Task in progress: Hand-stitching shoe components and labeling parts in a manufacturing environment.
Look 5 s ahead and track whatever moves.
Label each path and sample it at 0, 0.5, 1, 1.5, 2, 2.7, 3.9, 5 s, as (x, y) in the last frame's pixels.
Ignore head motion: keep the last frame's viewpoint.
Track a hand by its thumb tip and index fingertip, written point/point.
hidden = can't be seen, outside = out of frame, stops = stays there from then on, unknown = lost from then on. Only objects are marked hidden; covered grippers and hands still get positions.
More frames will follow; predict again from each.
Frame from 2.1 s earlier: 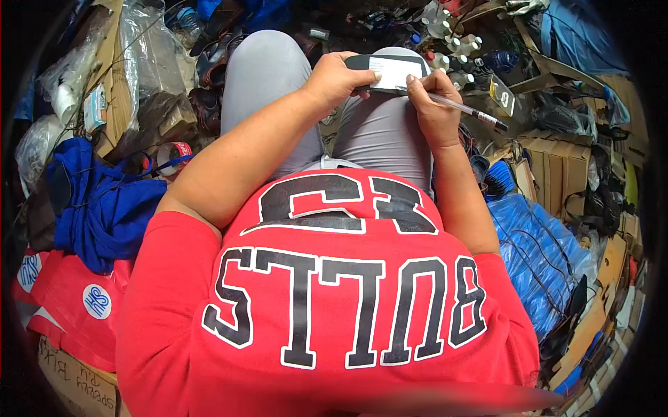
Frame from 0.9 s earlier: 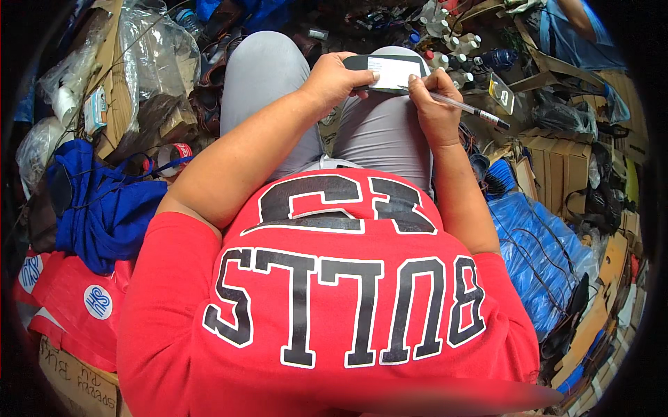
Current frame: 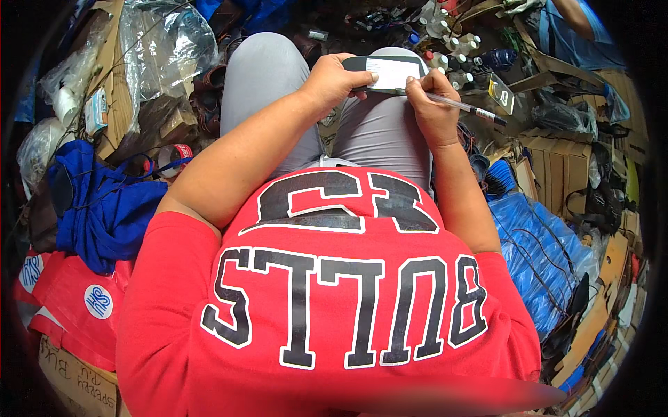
ballpoint pen: (457, 105) (457, 106) (462, 105) (452, 109) (443, 111) stops
right hand: (408, 80)/(419, 93) (410, 79)/(421, 93) (413, 78)/(423, 93) (420, 78)/(429, 70) (415, 85)/(429, 72) stops

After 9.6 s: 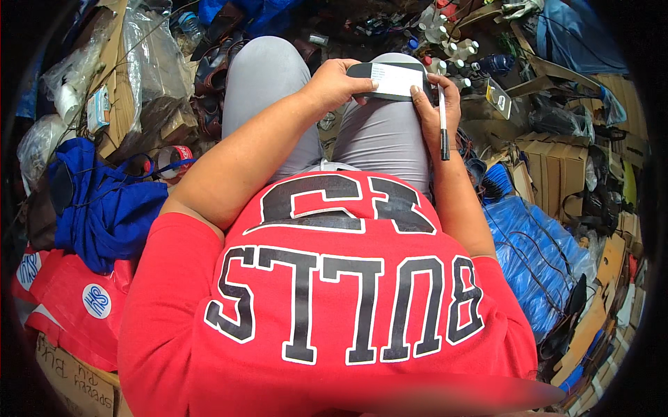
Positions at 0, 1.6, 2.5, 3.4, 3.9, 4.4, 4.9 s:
ballpoint pen: (443, 116) (443, 116) (443, 116) (463, 110) (460, 106) stops
right hand: (414, 90)/(430, 79) (413, 91)/(430, 78) (414, 90)/(430, 78) (439, 77)/(444, 71) (413, 79)/(424, 95) (418, 77)/(426, 93) (418, 75)/(426, 89)

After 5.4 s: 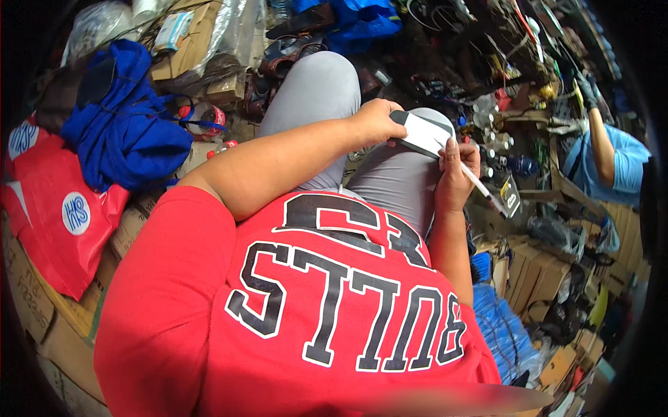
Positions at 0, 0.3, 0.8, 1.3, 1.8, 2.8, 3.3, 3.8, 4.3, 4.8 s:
black shoe piece with white label: (422, 133) (413, 128) (401, 116) (407, 120) (406, 123) (407, 123) (425, 146) (441, 174) (454, 202) (466, 228)
ballpoint pen: (471, 176) (467, 171) (467, 152) (628, 223) (629, 275) (616, 285) (540, 135) (576, 251) (555, 310) (484, 245)
left hand: (408, 134)/(408, 130) (397, 129)/(398, 123) (383, 120)/(384, 112) (387, 123)/(387, 115) (389, 124)/(389, 116) (390, 125)/(393, 117) (412, 142)/(414, 137) (438, 186)/(441, 183) (450, 212)/(454, 205) (456, 226)/(460, 221)
right hand: (451, 142)/(452, 152) (442, 136)/(447, 142) (457, 124)/(454, 122) (586, 309)/(625, 276) (576, 335)/(617, 309) (545, 338)/(576, 337) (540, 207)/(563, 187) (581, 289)/(593, 261) (556, 342)/(575, 337) (482, 235)/(493, 231)

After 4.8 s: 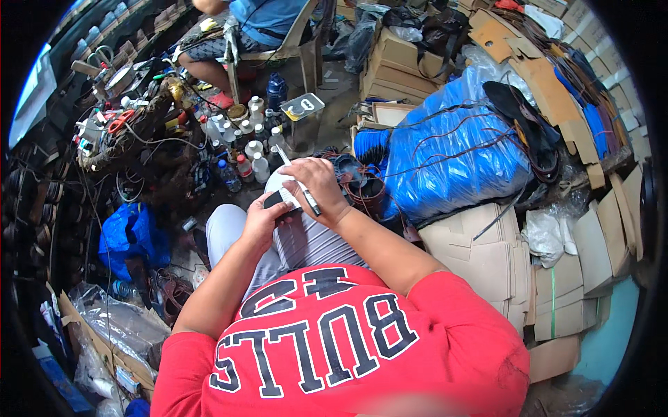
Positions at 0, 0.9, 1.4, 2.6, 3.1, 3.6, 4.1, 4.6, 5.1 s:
black shoe piece with white label: (286, 198) (328, 192) (337, 188) (287, 194) (238, 210) (205, 237) (199, 241) (211, 222) (211, 225)
ballpoint pen: (300, 181) (345, 184) (361, 176) (317, 168) (241, 166) (208, 183) (206, 184) (230, 181) (234, 179)
left hand: (288, 203)/(286, 197) (328, 196)/(327, 189) (329, 196)/(328, 191) (276, 203)/(276, 198) (230, 222)/(230, 221) (204, 248)/(204, 244) (198, 248)/(195, 244) (211, 226)/(211, 222) (196, 234)/(199, 227)
right hand: (287, 185)/(286, 171) (338, 180)/(336, 169) (349, 174)/(355, 162) (298, 174)/(303, 159) (230, 161)/(221, 159) (191, 180)/(187, 187) (183, 190)/(182, 192) (210, 188)/(209, 185) (210, 187)/(211, 184)

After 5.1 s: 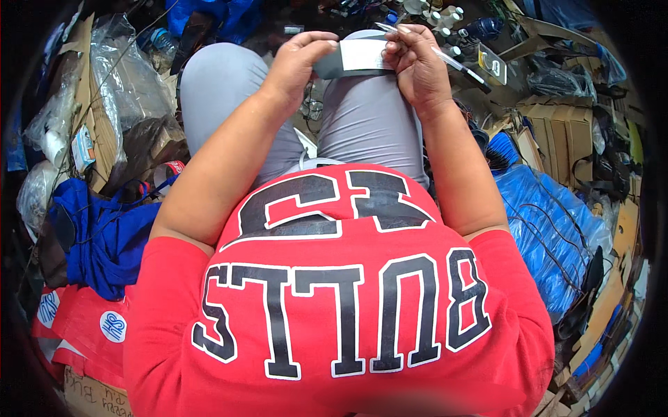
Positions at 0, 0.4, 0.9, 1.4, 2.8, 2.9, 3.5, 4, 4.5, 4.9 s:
black shoe piece with white label: (359, 56) (351, 53) (361, 52) (364, 56) (156, 60) (128, 97) (114, 142) (129, 132) (126, 136) (109, 129)
ballpoint pen: (436, 53) (428, 47) (433, 52) (439, 53) (354, 51) (331, 56) (271, 26) (160, 52) (142, 60) (133, 60)
small blue and white box: (83, 148) (83, 148) (83, 148) (83, 148) (83, 148) (83, 148) (83, 148) (83, 148) (79, 137) (55, 144)
left hand: (334, 46)/(339, 43) (329, 50)/(335, 50) (361, 58)/(360, 55) (359, 61)/(359, 58) (157, 90)/(156, 84) (133, 118)/(131, 113) (120, 165)/(123, 160) (130, 156)/(131, 148) (85, 136)/(63, 142) (62, 150)/(45, 160)
right hand: (406, 30)/(406, 27) (392, 27)/(392, 27) (401, 30)/(400, 32) (413, 29)/(413, 33) (306, 37)/(303, 33) (289, 46)/(286, 40) (224, 33)/(223, 32) (137, 96)/(137, 88) (127, 100)/(125, 94) (115, 100)/(116, 93)

